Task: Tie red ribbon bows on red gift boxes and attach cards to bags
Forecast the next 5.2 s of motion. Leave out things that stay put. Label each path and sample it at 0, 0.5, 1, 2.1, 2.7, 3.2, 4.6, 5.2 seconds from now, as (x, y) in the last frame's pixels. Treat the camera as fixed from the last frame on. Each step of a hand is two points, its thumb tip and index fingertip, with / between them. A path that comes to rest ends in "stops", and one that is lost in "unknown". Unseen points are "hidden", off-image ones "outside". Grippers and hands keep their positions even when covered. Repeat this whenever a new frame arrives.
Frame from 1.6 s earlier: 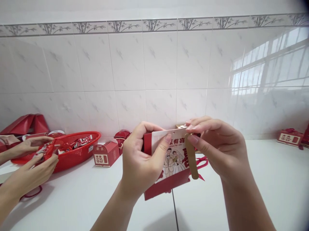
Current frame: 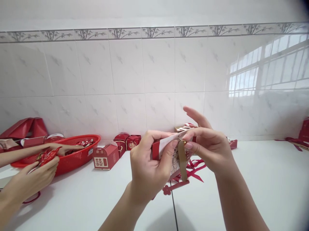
red gift box with wedding couple picture: (173, 157) (174, 156) (181, 153) (173, 157) (180, 157) (185, 157) (183, 154) (183, 154)
tan leather handle strap: (182, 160) (182, 165) (177, 167) (137, 127) (150, 155) (154, 153) (154, 161) (154, 166)
left hand: (175, 142)/(174, 140) (177, 146)/(175, 145) (183, 150)/(170, 140) (134, 124)/(130, 120) (158, 147)/(157, 144) (164, 147)/(166, 144) (170, 162)/(165, 148) (174, 164)/(173, 155)
right hand: (185, 144)/(184, 142) (184, 145)/(185, 140) (180, 138)/(189, 135) (173, 151)/(184, 145) (178, 158)/(189, 154) (182, 157)/(192, 154) (181, 157)/(194, 159) (182, 158)/(194, 154)

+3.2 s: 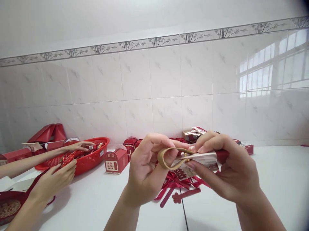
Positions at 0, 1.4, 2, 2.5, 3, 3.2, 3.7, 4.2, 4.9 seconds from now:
red gift box with wedding couple picture: (196, 163) (194, 160) (194, 160) (188, 150) (178, 139) (180, 142) (185, 151) (182, 149) (181, 139)
tan leather handle strap: (165, 158) (165, 166) (166, 171) (176, 165) (176, 167) (174, 165) (174, 163) (181, 160) (194, 177)
left hand: (174, 152)/(176, 150) (181, 168)/(176, 154) (185, 169)/(184, 161) (180, 158)/(185, 154) (178, 156)/(185, 153) (177, 155)/(183, 152) (177, 154)/(182, 150) (179, 155)/(181, 148) (182, 156)/(195, 161)
right hand: (192, 163)/(203, 160) (192, 163)/(206, 165) (192, 164)/(205, 161) (190, 157)/(202, 152) (189, 156)/(187, 142) (188, 156)/(186, 134) (185, 155)/(183, 137) (189, 154)/(188, 151) (196, 159)/(198, 152)

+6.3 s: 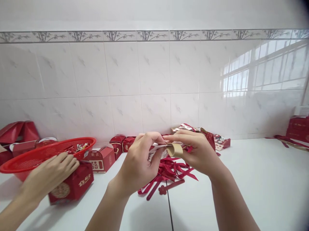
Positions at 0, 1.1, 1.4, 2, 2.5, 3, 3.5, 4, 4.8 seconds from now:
red gift box with wedding couple picture: (164, 146) (167, 157) (165, 169) (164, 161) (173, 161) (181, 168) (189, 175) (257, 109) (269, 139)
tan leather handle strap: (175, 150) (172, 146) (170, 140) (164, 145) (162, 124) (171, 135) (177, 144) hidden hidden
left hand: (160, 149)/(163, 144) (161, 150)/(166, 137) (165, 152)/(162, 127) (167, 146)/(162, 133) (147, 130)/(142, 122) (145, 134)/(138, 126) (145, 132)/(124, 123) (142, 132)/(125, 120) (120, 132)/(104, 121)
right hand: (174, 148)/(162, 141) (173, 148)/(175, 150) (169, 150)/(175, 151) (170, 144)/(173, 149) (174, 134)/(174, 135) unknown

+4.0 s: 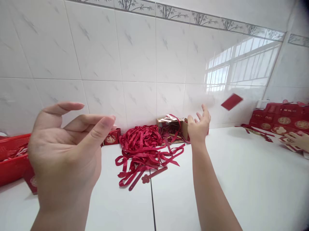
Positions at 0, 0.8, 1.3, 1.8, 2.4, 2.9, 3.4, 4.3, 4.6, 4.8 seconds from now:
red gift box with wedding couple picture: (232, 102) (246, 127) stops
small red gift box with gold lettering: (112, 137) (112, 137) (112, 137) (112, 137) (112, 137) (111, 138) (111, 140) (109, 141) (105, 143) (101, 148)
left hand: (110, 119)/(84, 103) (74, 119)/(37, 100) (87, 117)/(72, 113) unknown
right hand: (191, 116)/(203, 104) (165, 122)/(170, 109) (94, 206)/(99, 189) (111, 190)/(107, 190) (111, 186)/(106, 179) (108, 188)/(105, 183) (108, 191)/(106, 188) (110, 193)/(103, 189) (112, 195)/(104, 192) (116, 199)/(109, 194)

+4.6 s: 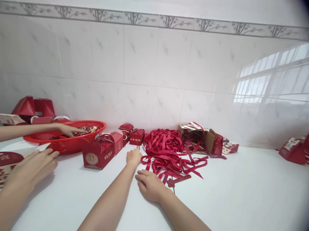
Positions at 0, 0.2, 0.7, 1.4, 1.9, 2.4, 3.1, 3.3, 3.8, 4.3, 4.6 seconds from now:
small red gift box with gold lettering: (137, 137) (135, 141) (132, 154) (131, 176) (131, 176) (131, 176) (131, 176) (138, 170) (140, 158) (141, 150) (142, 146)
pile of red ribbons: (167, 151) (167, 151) (167, 151) (167, 151) (167, 151) (167, 151) (167, 151) (172, 154) (172, 150) (170, 148) (169, 146)
left hand: (139, 153)/(139, 151) (138, 158)/(140, 156) (131, 178)/(133, 173) (141, 211)/(132, 192) outside/(132, 207) outside/(132, 220) (157, 214)/(141, 189) (159, 204)/(143, 183) (159, 179)/(144, 168) (158, 166)/(144, 158) (158, 161)/(145, 154)
right hand: (140, 184)/(133, 179) (144, 189)/(138, 183) (153, 206)/(151, 196) (154, 224)/(166, 194) outside/(171, 212) outside/(188, 226) (165, 230)/(185, 200) (164, 217)/(181, 191) (163, 190)/(173, 171) (162, 176)/(172, 161) (162, 167)/(173, 157)

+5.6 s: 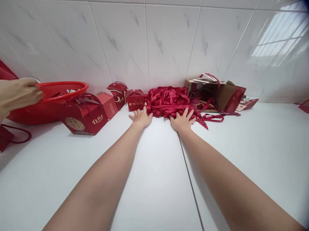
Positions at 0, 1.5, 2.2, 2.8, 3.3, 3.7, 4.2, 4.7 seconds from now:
small red gift box with gold lettering: (136, 101) (125, 144) (125, 144) (125, 144) (131, 134) (137, 118) (137, 110) (140, 109)
pile of red ribbons: (169, 103) (179, 112) (179, 112) (179, 112) (179, 112) (179, 112) (179, 112) (176, 110)
left hand: (152, 112)/(145, 108) (145, 163)/(135, 147) (146, 180)/(133, 158) (152, 181)/(136, 155) (152, 160)/(139, 143) (155, 141)/(141, 129) (155, 131)/(141, 122) (153, 127)/(140, 120)

